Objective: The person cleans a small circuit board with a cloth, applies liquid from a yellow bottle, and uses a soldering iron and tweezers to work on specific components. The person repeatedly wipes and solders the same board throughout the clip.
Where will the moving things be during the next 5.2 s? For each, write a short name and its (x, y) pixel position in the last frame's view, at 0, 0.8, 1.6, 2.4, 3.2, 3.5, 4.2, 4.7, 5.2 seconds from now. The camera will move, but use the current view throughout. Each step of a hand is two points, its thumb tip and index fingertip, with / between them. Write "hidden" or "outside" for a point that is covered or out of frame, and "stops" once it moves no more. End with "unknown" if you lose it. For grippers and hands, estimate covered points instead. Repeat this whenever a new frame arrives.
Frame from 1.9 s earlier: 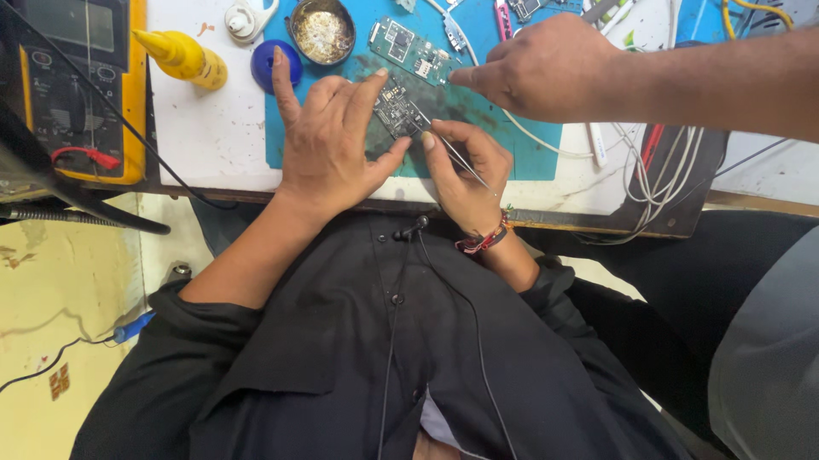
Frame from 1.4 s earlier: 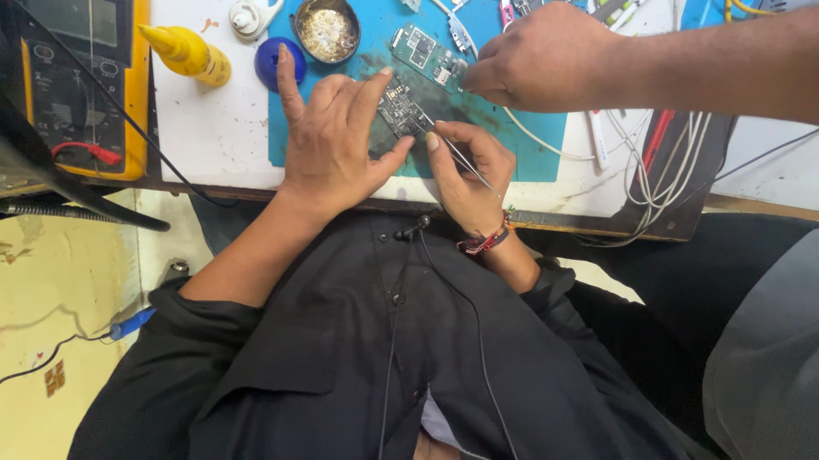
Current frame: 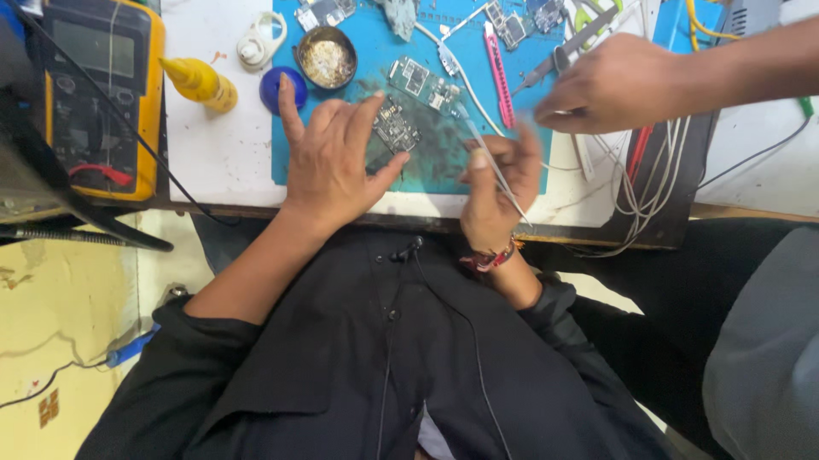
metal tweezers: (495, 170) (452, 177) (449, 179) (449, 176) (451, 177) (453, 176) (454, 173) (452, 165) (461, 153)
right hand: (472, 150)/(502, 127) (427, 158)/(434, 151) (426, 159)/(433, 151) (425, 156)/(434, 146) (429, 156)/(437, 150) (431, 155)/(438, 149) (432, 152)/(438, 145) (429, 149)/(436, 141) (443, 143)/(449, 129)

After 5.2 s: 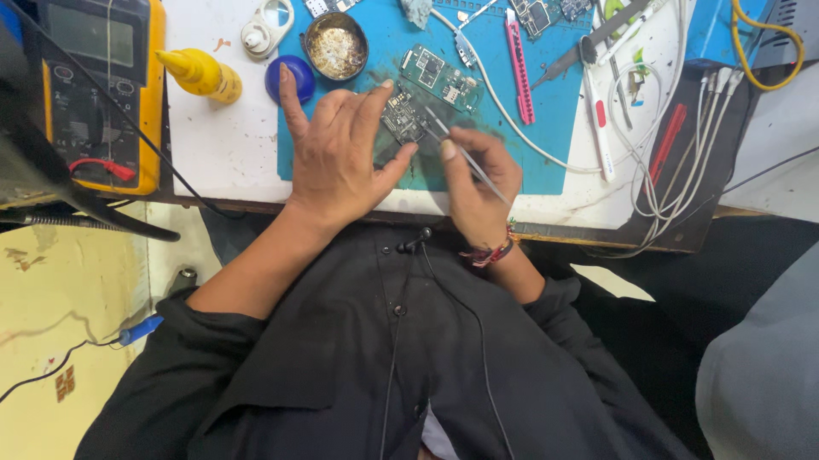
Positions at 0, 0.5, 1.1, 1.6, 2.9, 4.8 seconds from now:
small dark circuit board: (403, 118) (410, 114) (413, 107) (416, 104) (416, 100) (425, 96)
metal tweezers: (467, 157) (541, 51) (568, 20) stops
green soldering iron: hidden hidden outside outside (484, 163) hidden
left hand: (411, 149)/(386, 84) (410, 141)/(397, 76) (409, 132)/(398, 68) (410, 129)/(399, 68) (411, 129)/(400, 70) (422, 123)/(415, 59)
right hand: (449, 148)/(456, 132) (507, 101)/(558, 54) outside outside (459, 149)/(465, 143) unknown

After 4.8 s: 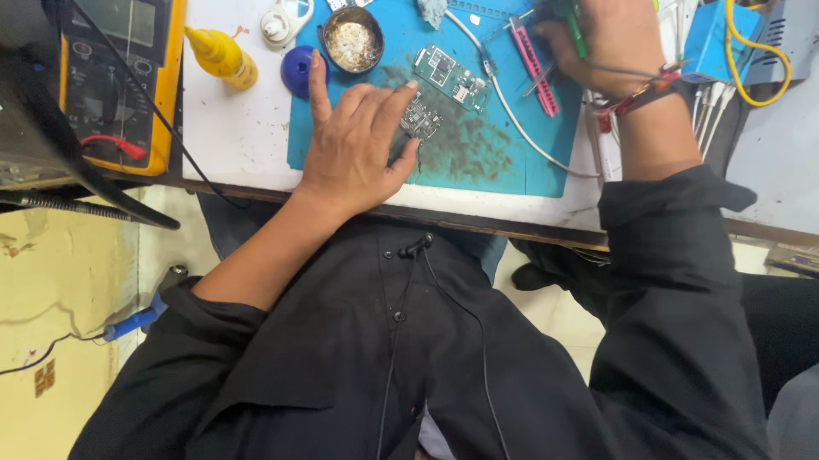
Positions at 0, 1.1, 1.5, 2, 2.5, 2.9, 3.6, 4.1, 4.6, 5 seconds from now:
green soldering iron: hidden (761, 248) (468, 197) (462, 190) (460, 190) (460, 190) (462, 188) stops
left hand: (415, 142)/(410, 83) (406, 145)/(397, 90) (408, 150)/(398, 92) (408, 153)/(398, 95) (408, 155)/(398, 96) (409, 155)/(399, 96) (409, 153)/(401, 95) (410, 149)/(400, 91) stops

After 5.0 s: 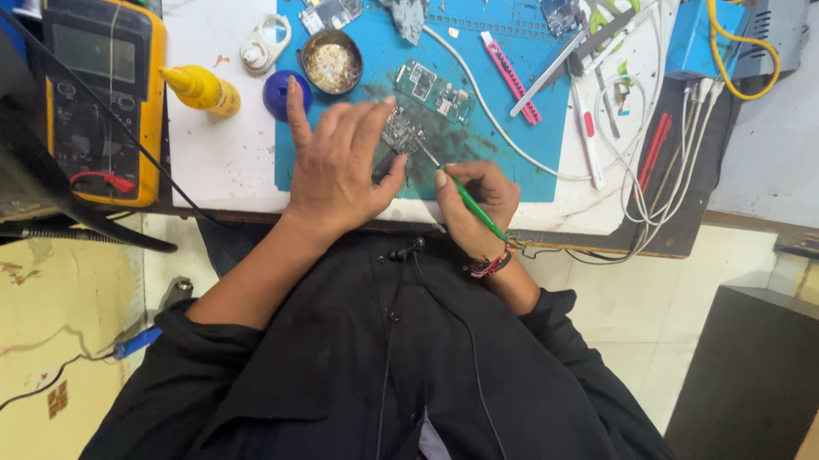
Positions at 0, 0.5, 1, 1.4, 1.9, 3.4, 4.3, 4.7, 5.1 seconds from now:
left hand: (405, 159)/(386, 98) (390, 163)/(395, 116) (396, 163)/(383, 116) (394, 163)/(376, 115) (395, 164)/(377, 114) (395, 162)/(377, 113) (387, 163)/(379, 112) stops
right hand: (444, 174)/(452, 170) (458, 172)/(466, 167) (440, 177)/(450, 174) (433, 178)/(441, 174) (432, 179)/(440, 175) (430, 176)/(438, 172) (434, 183)/(442, 181) stops

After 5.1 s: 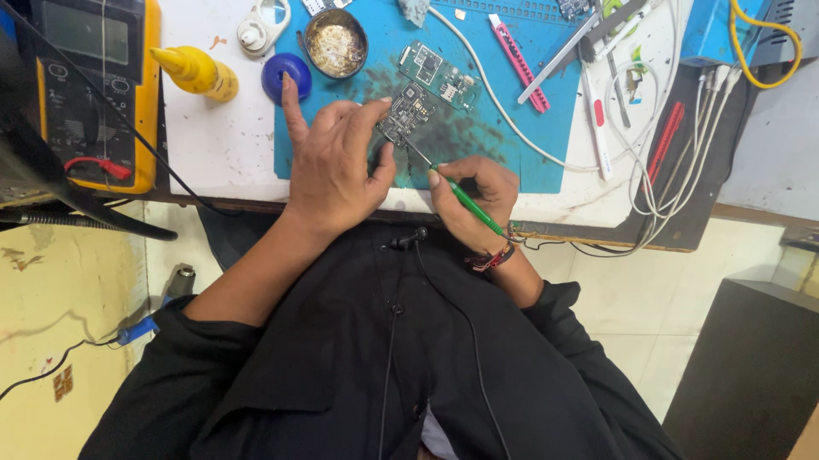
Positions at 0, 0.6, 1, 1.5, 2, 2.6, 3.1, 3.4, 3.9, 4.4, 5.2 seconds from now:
small dark circuit board: (406, 112) (403, 112) (406, 118) (405, 112) (388, 119) stops
green soldering iron: (461, 194) (479, 191) (491, 187) (493, 186) (457, 193) (452, 193) stops
left hand: (390, 147)/(384, 101) (388, 145)/(383, 101) (400, 150)/(404, 84) (409, 140)/(402, 76) (390, 147)/(372, 97) stops
right hand: (436, 173)/(444, 171) (457, 164)/(466, 162) (475, 163)/(486, 158) (477, 159)/(488, 153) (437, 174)/(447, 172) stops

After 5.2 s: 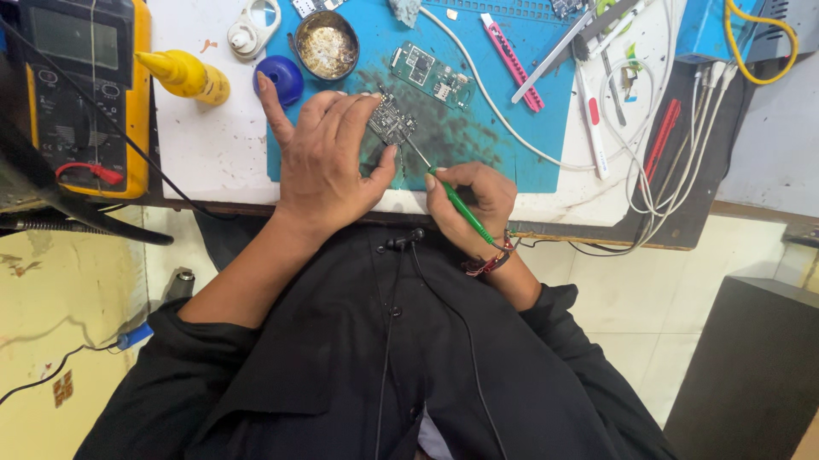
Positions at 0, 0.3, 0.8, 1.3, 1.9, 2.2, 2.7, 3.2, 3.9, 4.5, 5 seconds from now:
small dark circuit board: (390, 120) (389, 120) (390, 118) (389, 118) (388, 118) (389, 117) (389, 116) (393, 116) (392, 99) stops
green soldering iron: (452, 195) (453, 194) (453, 193) (453, 194) (450, 194) (450, 190) (451, 189) (480, 200) outside outside hidden
left hand: (389, 148)/(372, 101) (393, 148)/(372, 101) (391, 149)/(372, 102) (390, 147)/(371, 100) (392, 145)/(375, 95) (391, 145)/(376, 95) (391, 143)/(376, 92) (380, 140)/(382, 91) (410, 232)/(430, 179) (367, 208)/(371, 178) (347, 170)/(339, 138)
right hand: (433, 175)/(444, 175) (435, 174)/(446, 174) (434, 174)/(445, 174) (433, 175)/(444, 175) (433, 172)/(442, 172) (432, 171)/(441, 171) (432, 170)/(440, 170) (469, 178)/(476, 180) outside outside unknown

